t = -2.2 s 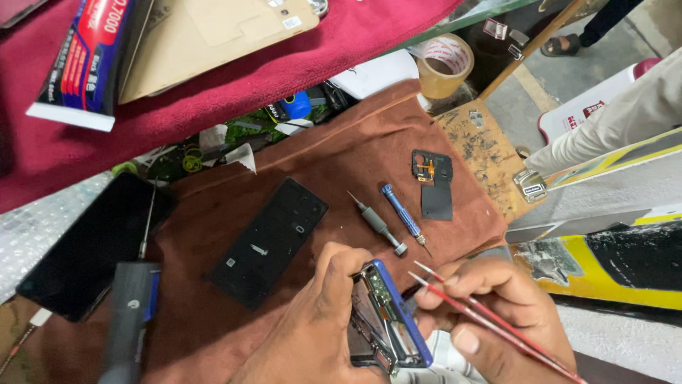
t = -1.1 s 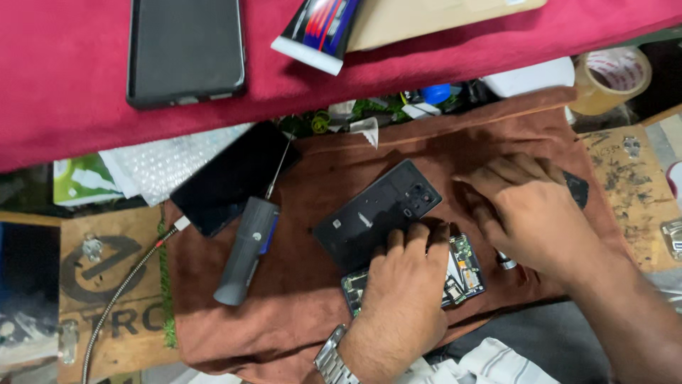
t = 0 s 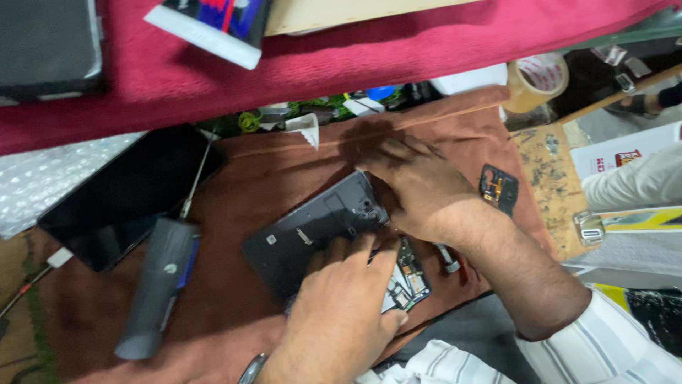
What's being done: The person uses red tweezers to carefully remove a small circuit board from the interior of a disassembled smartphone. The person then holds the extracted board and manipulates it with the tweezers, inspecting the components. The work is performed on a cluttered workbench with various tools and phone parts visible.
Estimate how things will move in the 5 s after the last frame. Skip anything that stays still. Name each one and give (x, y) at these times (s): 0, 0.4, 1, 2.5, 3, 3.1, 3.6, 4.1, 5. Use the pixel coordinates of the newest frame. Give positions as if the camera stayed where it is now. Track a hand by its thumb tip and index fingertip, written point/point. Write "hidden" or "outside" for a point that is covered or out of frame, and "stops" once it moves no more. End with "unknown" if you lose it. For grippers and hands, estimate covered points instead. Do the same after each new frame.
opened blue smartphone: (396, 282) (412, 288) (434, 299) (468, 236) (453, 241) (448, 253) (512, 338) stops
red and blue glue tube: (218, 21) (218, 21) (218, 21) (218, 21) (218, 21) (218, 21) outside (512, 332) (478, 345)
brown cloth: (298, 235) (349, 217) (387, 240) (370, 245) stops
left hand: (404, 318)/(392, 247) (402, 284)/(387, 230) (408, 310)/(408, 249) (549, 296)/(541, 260) (500, 293)/(484, 259) (484, 288)/(480, 272) outside (557, 378)/(569, 310) (489, 383)/(474, 321)
right hand: (392, 207)/(362, 162) (484, 130)/(503, 80) (538, 228)/(534, 211) unknown

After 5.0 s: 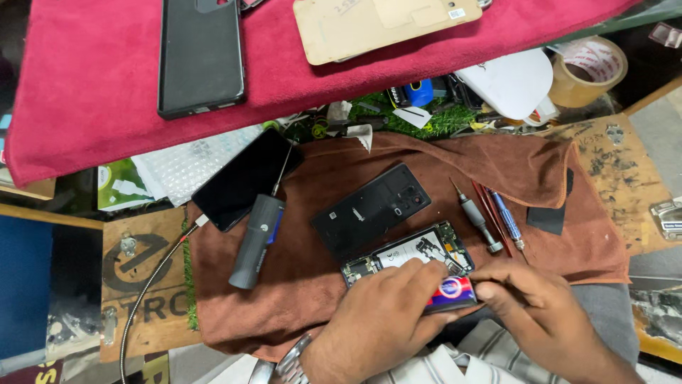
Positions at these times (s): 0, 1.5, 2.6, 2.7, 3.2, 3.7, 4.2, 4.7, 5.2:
opened blue smartphone: (407, 260) (456, 260) (494, 265) (495, 263) (483, 256) (481, 257) (467, 252) (411, 259) (411, 259)
red and blue glue tube: (445, 292) (332, 275) (332, 275) (332, 275) (332, 275) (332, 275) (332, 275) (352, 288) (372, 301)
small black phone component: hidden (519, 239) (498, 224) (500, 227) (493, 221) (490, 222) (509, 210) (510, 224) (436, 256)
left hand: (450, 322)/(440, 271) (448, 293)/(455, 223) (463, 303)/(467, 238) (463, 302)/(469, 240) (462, 296)/(458, 234) (460, 296)/(458, 235) (457, 286)/(454, 226) (355, 274)/(326, 243) (391, 315)/(370, 277)
right hand: (491, 300)/(480, 276) (532, 246)/(526, 231) (507, 231)/(502, 217) (506, 233)/(503, 218) (498, 228)/(496, 219) (495, 230)/(495, 220) (518, 213)/(518, 203) (526, 225)/(524, 223) (452, 263)/(440, 251)

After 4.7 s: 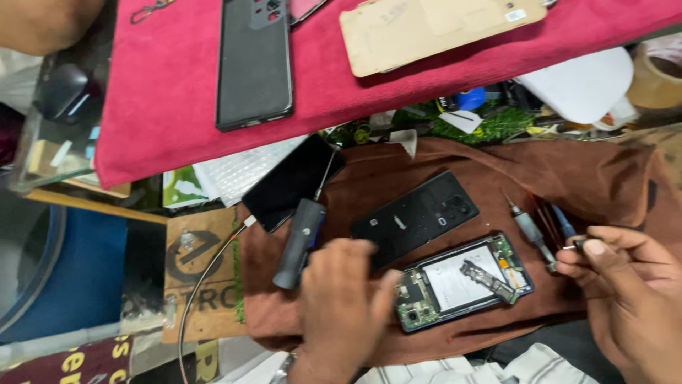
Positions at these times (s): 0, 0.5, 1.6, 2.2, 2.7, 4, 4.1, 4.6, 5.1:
opened blue smartphone: (460, 282) (460, 282) (460, 282) (460, 282) (460, 282) (479, 280) (477, 282) (477, 288) (468, 278)
red and blue glue tube: (396, 296) (416, 310) (430, 311) (452, 323) (444, 213) (392, 137) stops
small black phone component: (580, 242) (488, 271) (481, 287) hidden hidden hidden hidden hidden hidden
left hand: (400, 280)/(372, 247) (435, 326)/(414, 285) (445, 331)/(436, 292) (455, 344)/(459, 305) (425, 220)/(454, 201) (493, 321)/(507, 267) (492, 323)/(508, 272) (495, 328)/(510, 271) (485, 313)/(500, 260)
right hand: (600, 245)/(597, 242) (506, 279)/(494, 265) (496, 300)/(487, 284) (495, 311)/(494, 309) (577, 260)/(532, 280) (542, 259)/(540, 264) (547, 267)/(545, 267) (537, 263)/(545, 274) (536, 252)/(527, 253)

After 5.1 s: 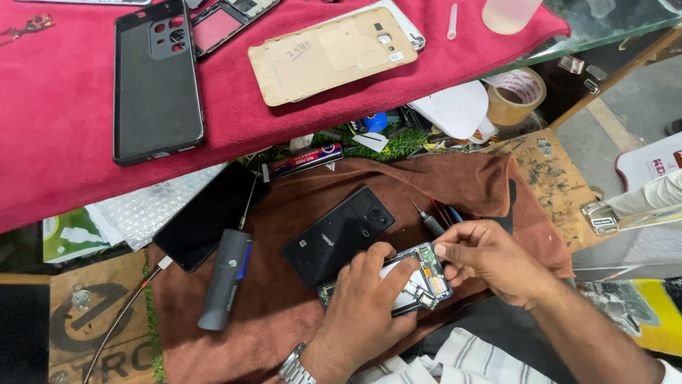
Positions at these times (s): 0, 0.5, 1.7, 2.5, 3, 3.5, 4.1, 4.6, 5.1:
opened blue smartphone: (394, 283) (391, 282) (384, 282) (398, 271) (430, 275) (456, 291) (470, 309) stops
red tweezers: (443, 213) (443, 213) (443, 213) (443, 213) (531, 236) (604, 236) (632, 258) (602, 285) (597, 286)
left hand: (411, 312)/(416, 261) (408, 311)/(411, 261) (414, 310)/(409, 255) (419, 304)/(383, 230) (444, 266)/(417, 208) (462, 265)/(454, 230) (463, 279)/(472, 254) (465, 280)/(477, 251) (462, 273)/(473, 255)
right hand: (440, 248)/(433, 251) (439, 241)/(436, 253) (354, 213)/(348, 204) (491, 245)/(487, 234) (547, 227)/(550, 224) (609, 212)/(606, 218) (568, 267)/(589, 240) (539, 287)/(558, 275) (536, 290)/(553, 275)

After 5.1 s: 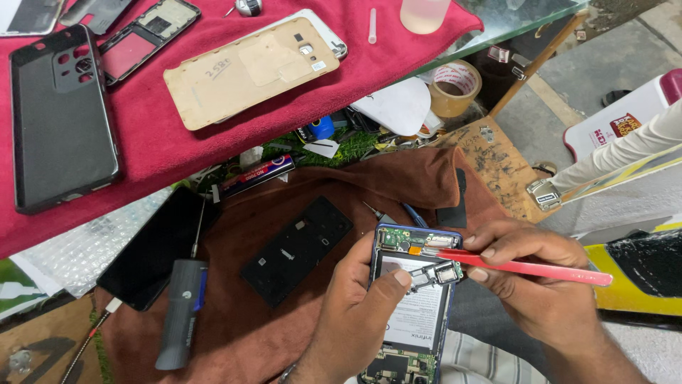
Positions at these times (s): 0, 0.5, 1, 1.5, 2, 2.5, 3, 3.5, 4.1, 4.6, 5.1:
red tweezers: (522, 268) (515, 269) (506, 281) (498, 288) (510, 270) (498, 275) (496, 281) (537, 253) (501, 266) (499, 272) (515, 279)
left hand: (404, 272)/(415, 253) (395, 263)/(416, 252) (392, 257)/(415, 251) (398, 263)/(411, 259) (410, 272)/(422, 262) (410, 275)/(425, 264) (394, 259)/(421, 259) (390, 256)/(416, 263) (381, 258)/(406, 249) (398, 260)/(421, 267) (398, 263)/(421, 268)
right hand: (478, 278)/(489, 261) (470, 281)/(479, 264) (484, 288)/(484, 264) (482, 303)/(481, 283) (480, 279)/(494, 264) (473, 284)/(485, 275) (472, 293)/(479, 282) (523, 261)/(522, 251) (475, 277)/(491, 264) (474, 285)/(488, 272) (481, 280)/(497, 264)

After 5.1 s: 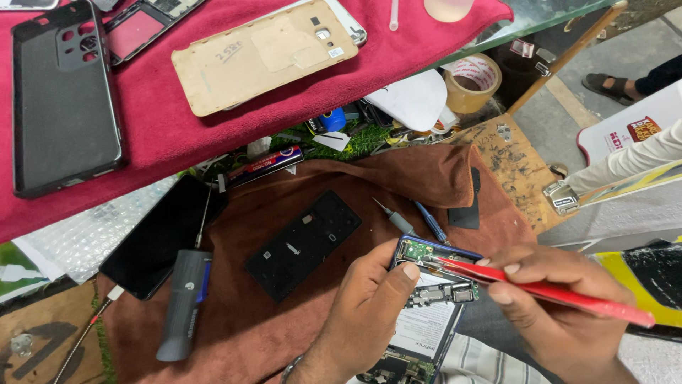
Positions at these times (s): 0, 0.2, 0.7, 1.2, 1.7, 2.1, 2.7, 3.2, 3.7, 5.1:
red tweezers: (541, 290) (536, 299) (538, 318) (557, 324) (547, 311) (540, 311) (540, 304) (537, 284) (537, 286) (564, 317)
left hand: (412, 265)/(436, 271) (412, 267)/(437, 271) (413, 269)/(438, 270) (399, 264)/(429, 258) (387, 259)/(417, 253) (387, 257)/(424, 262) (387, 258)/(424, 258) (386, 256)/(422, 265) (388, 254)/(424, 263) (433, 289)/(437, 271)
right hand: (499, 288)/(518, 272) (488, 300)/(506, 281) (478, 306)/(503, 287) (500, 297)/(522, 282) (496, 297)/(515, 277) (494, 301)/(509, 282) (497, 300)/(508, 284) (507, 290)/(513, 270) (504, 290)/(516, 273) (529, 307)/(549, 296)

